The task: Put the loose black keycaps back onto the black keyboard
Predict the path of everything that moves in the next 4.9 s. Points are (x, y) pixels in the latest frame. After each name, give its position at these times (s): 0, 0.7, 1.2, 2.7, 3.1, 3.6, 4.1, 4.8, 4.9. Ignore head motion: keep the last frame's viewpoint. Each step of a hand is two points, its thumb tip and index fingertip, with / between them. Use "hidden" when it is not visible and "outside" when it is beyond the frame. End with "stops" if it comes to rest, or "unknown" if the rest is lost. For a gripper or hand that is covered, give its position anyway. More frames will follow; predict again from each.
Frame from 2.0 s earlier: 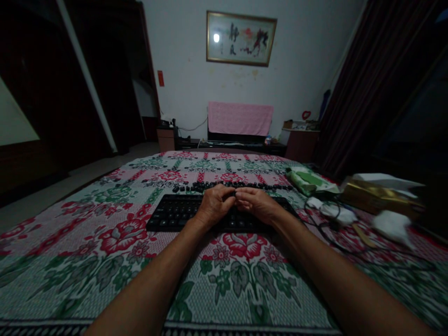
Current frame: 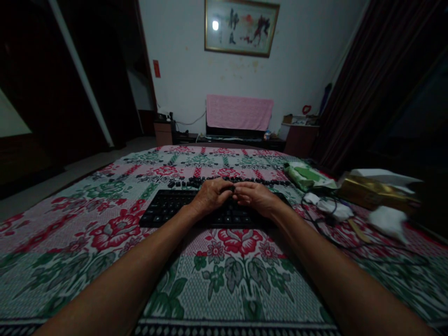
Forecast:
black keycap: (233, 189) (230, 191) (228, 195) (228, 201) stops
left hand: (230, 192)/(234, 188) (228, 193)/(231, 191) (226, 195)/(228, 195) (223, 203)/(228, 202) (223, 200)/(227, 201) (226, 198)/(226, 200) (225, 203)/(228, 202) stops
right hand: (236, 190)/(235, 188) (231, 198)/(230, 192) (231, 197)/(227, 195) (232, 202)/(228, 201) stops

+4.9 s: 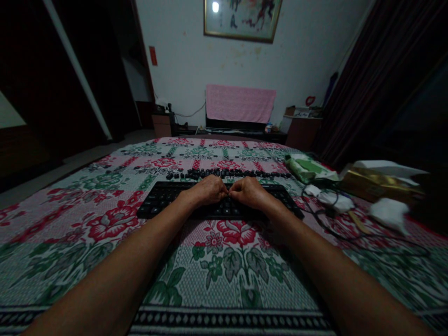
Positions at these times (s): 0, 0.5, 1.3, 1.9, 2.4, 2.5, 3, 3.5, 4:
left hand: (224, 194)/(227, 197) (201, 179)/(206, 178) (198, 183)/(202, 183) (199, 183)/(202, 183) (218, 175)/(221, 170) (221, 175)/(223, 171) (221, 179)/(226, 171) (221, 182)/(226, 178) (218, 183)/(223, 177)
right hand: (232, 193)/(229, 195) (234, 185)/(231, 188) (230, 177)/(225, 174) (224, 177)/(222, 176) (223, 174)/(222, 173) (224, 175)/(223, 173) (225, 177)/(223, 175) (225, 181)/(225, 174) (224, 184)/(223, 175)

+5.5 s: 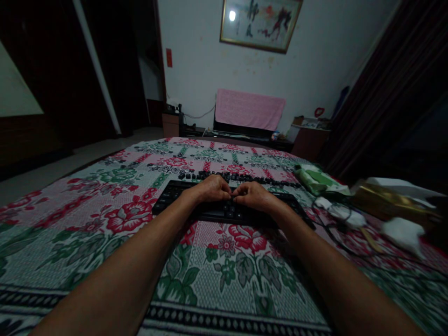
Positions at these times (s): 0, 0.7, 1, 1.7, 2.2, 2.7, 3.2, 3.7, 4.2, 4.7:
left hand: (228, 197)/(230, 197) (231, 198)/(232, 197) (231, 197)/(231, 197) (232, 199)/(230, 197) (224, 185)/(224, 186) (204, 185)/(207, 185) (205, 184)/(208, 185) (207, 181)/(210, 180) (203, 184)/(207, 184) (204, 185)/(206, 184)
right hand: (236, 200)/(234, 199) (237, 199)/(234, 198) (237, 199)/(234, 198) (235, 198)/(234, 197) (239, 191)/(236, 192) (253, 190)/(246, 186) (254, 190)/(248, 189) (256, 188)/(251, 186) (230, 181)/(227, 177) (229, 182)/(225, 179)

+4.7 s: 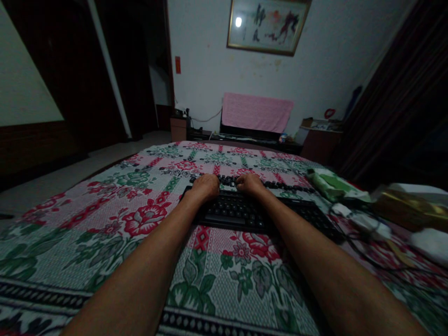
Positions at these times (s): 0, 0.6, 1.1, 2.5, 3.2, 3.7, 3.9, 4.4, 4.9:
black keycap: hidden (244, 192) (246, 196) (246, 203) (245, 204) (244, 203) (244, 203) (244, 203) hidden
left hand: (215, 189)/(217, 188) (227, 189)/(231, 189) (246, 195)/(242, 201) (244, 202)/(241, 205) stops
right hand: (240, 186)/(236, 183) (247, 196)/(243, 191) (248, 198)/(244, 193) (250, 206)/(245, 202) (250, 205)/(245, 202) (248, 205)/(244, 203) (250, 205)/(245, 203) (250, 206)/(244, 203) (249, 202)/(245, 203)

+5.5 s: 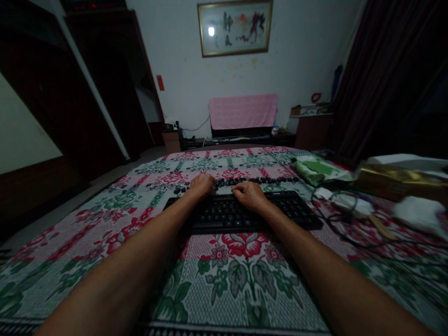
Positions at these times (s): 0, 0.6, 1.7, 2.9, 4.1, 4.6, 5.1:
black keycap: hidden hidden (211, 200) (218, 205) (219, 206) (219, 207) hidden
left hand: (214, 188)/(216, 182) (214, 190)/(216, 188) (209, 205)/(212, 203) (214, 208)/(217, 208) (217, 205)/(214, 206) (218, 206)/(217, 207) (206, 193)/(208, 193)
right hand: (235, 190)/(231, 191) (230, 194)/(225, 194) (230, 195)/(224, 194) (220, 203)/(223, 207) (222, 206)/(222, 206) (221, 206)/(223, 206) (223, 199)/(223, 202)

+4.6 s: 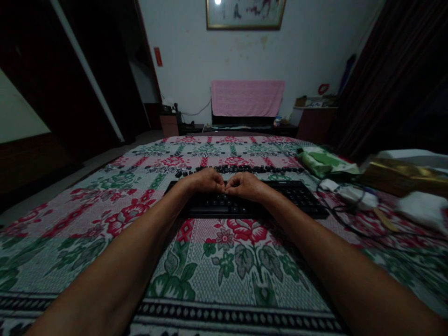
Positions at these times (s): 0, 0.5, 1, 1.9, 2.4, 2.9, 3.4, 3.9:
left hand: (223, 192)/(222, 192) (212, 177)/(212, 178) (211, 190)/(212, 188) (210, 192)/(211, 189) (210, 188)/(211, 189) (210, 189)/(212, 186) (186, 182)/(188, 178) (195, 184)/(198, 180)
right hand: (227, 191)/(228, 192) (229, 185)/(228, 188) (230, 185)/(230, 191) (227, 193)/(225, 190) (227, 189)/(224, 189) (224, 180)/(223, 181) (217, 174)/(215, 170) (218, 174)/(216, 173)

